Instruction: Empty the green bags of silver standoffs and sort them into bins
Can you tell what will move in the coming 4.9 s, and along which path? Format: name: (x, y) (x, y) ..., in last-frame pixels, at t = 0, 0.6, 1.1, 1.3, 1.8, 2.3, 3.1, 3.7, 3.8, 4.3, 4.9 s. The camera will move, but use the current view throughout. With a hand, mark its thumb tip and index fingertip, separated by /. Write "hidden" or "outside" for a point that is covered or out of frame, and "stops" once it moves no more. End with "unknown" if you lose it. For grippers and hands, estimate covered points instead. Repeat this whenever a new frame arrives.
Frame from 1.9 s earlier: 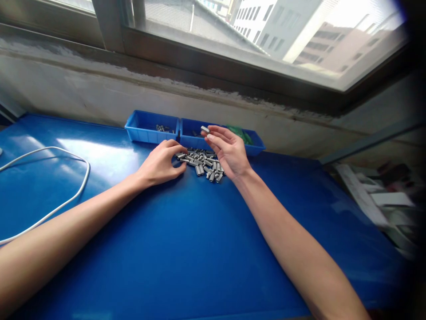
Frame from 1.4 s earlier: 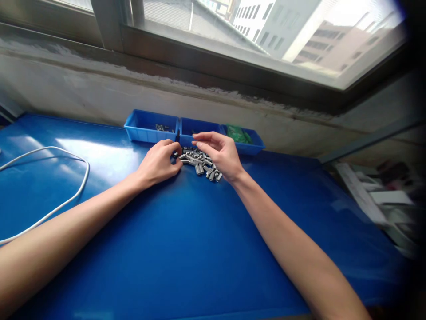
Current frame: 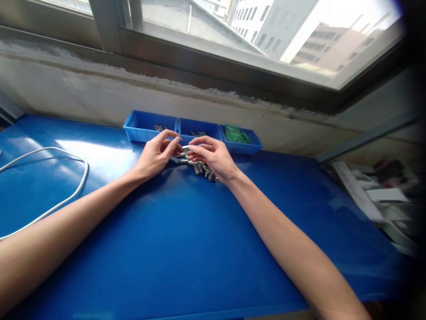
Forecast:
silver metal standoff: (183, 162) (181, 160) (185, 160) (186, 153) (187, 153) (185, 152) (202, 131) hidden hidden hidden hidden
silver metal standoff: hidden hidden hidden hidden hidden hidden (181, 154) (183, 153) (184, 150) (185, 148) (192, 144)
left hand: (182, 141)/(181, 141) (183, 162)/(188, 160) (186, 161)/(185, 163) (187, 155)/(184, 154) (190, 154)/(185, 150) (189, 156)/(178, 148) (181, 157)/(186, 153) (183, 155)/(184, 152) (183, 151)/(184, 149) (188, 153)/(180, 135) (189, 151)/(184, 142)
right hand: (189, 148)/(191, 145) (203, 140)/(202, 132) (202, 141)/(201, 135) (200, 142)/(199, 136) (192, 150)/(191, 146) (185, 157)/(183, 148) (204, 141)/(203, 127) (200, 142)/(198, 134) (200, 143)/(197, 135) (191, 154)/(188, 145) (198, 149)/(195, 141)

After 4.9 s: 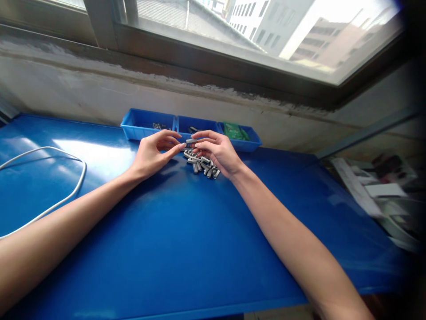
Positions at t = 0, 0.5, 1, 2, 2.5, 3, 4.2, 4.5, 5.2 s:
silver metal standoff: hidden (191, 161) (188, 162) (184, 148) (186, 152) (206, 127) hidden hidden hidden
silver metal standoff: hidden hidden hidden hidden hidden hidden (178, 146) (185, 148) (201, 131)
left hand: (187, 148)/(182, 139) (187, 166)/(190, 161) (189, 164)/(188, 163) (188, 153)/(180, 135) (189, 156)/(182, 138) (190, 169)/(197, 163) (182, 143)/(181, 137) (185, 149)/(182, 137) (179, 150)/(182, 146)
right hand: (196, 146)/(193, 138) (206, 139)/(206, 124) (205, 138)/(203, 129) (191, 151)/(187, 145) (190, 155)/(184, 148) (207, 136)/(206, 123) (190, 154)/(185, 145) (189, 156)/(183, 142) (206, 137)/(204, 128)

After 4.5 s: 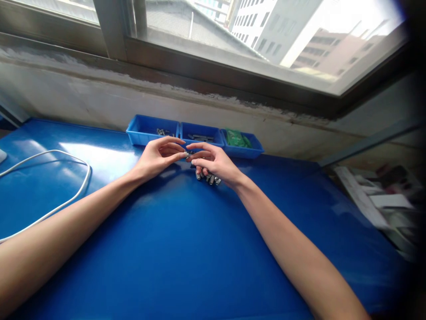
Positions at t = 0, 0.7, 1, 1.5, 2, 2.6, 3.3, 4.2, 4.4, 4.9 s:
silver metal standoff: (188, 155) (204, 138) hidden hidden hidden hidden hidden hidden hidden hidden
short silver standoff: hidden hidden (182, 157) (178, 147) (185, 153) (167, 129) hidden hidden hidden hidden
left hand: (188, 156)/(185, 144) (182, 156)/(185, 152) (182, 158)/(181, 156) (182, 151)/(180, 146) (188, 155)/(184, 149) (170, 129)/(167, 128) (182, 156)/(190, 152) (182, 156)/(181, 157) (179, 154)/(181, 150) (181, 150)/(175, 146)
right hand: (192, 162)/(186, 149) (209, 145)/(207, 135) (212, 144)/(212, 131) (205, 147)/(203, 140) (192, 158)/(189, 152) (205, 158)/(197, 156) (202, 166)/(196, 160) (202, 167)/(199, 162) (203, 167)/(199, 163) (210, 163)/(206, 160)

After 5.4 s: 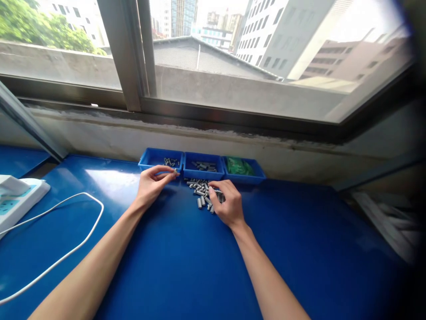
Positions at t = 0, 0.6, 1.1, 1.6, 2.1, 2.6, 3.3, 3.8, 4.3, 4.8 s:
short silver standoff: hidden hidden hidden (188, 187) (187, 186) (189, 187) (173, 166) hidden hidden hidden
left hand: (177, 174)/(174, 171) (183, 178)/(187, 175) (180, 184)/(183, 184) (188, 190)/(192, 186) (187, 188)/(189, 185) (189, 190)/(188, 188) (176, 167)/(172, 163) (194, 192)/(199, 185) (188, 187)/(192, 181) (188, 189)/(194, 184)

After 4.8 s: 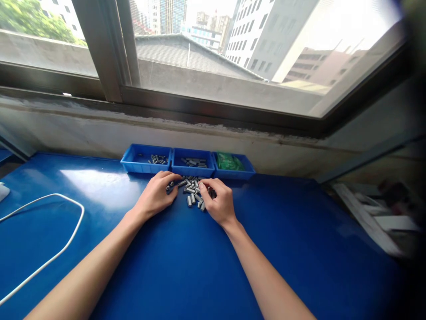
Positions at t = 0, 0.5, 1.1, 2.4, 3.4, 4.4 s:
short silver standoff: (180, 184) (176, 177) (171, 166) hidden hidden hidden
left hand: (176, 186)/(183, 180) (177, 177)/(175, 179) (171, 170)/(168, 164) (173, 173)/(173, 178) (180, 184)/(185, 180) (180, 183)/(179, 178)
right hand: (202, 185)/(198, 187) (201, 185)/(197, 188) (201, 185)/(198, 188) (199, 186)/(197, 191) (200, 186)/(198, 190) (187, 196)/(186, 183)

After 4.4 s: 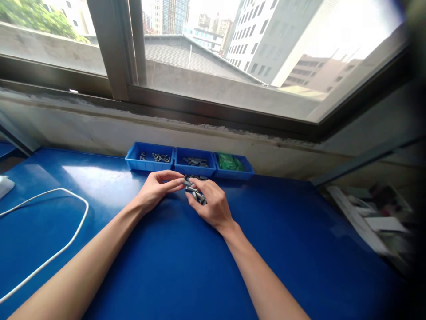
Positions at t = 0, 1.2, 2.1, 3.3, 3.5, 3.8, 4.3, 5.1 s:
short silver standoff: hidden hidden (185, 181) (172, 167) hidden hidden hidden hidden
short silver standoff: hidden hidden hidden hidden hidden (184, 189) (186, 190) (163, 161)
left hand: (183, 181)/(182, 176) (178, 181)/(177, 181) (185, 186)/(184, 178) (171, 171)/(173, 166) (186, 191)/(190, 186) (184, 191)/(186, 191) (185, 193)/(187, 193) (166, 164)/(161, 163)
right hand: (190, 194)/(188, 181) (209, 172)/(207, 166) (206, 176)/(202, 173) (203, 177)/(199, 176) stops

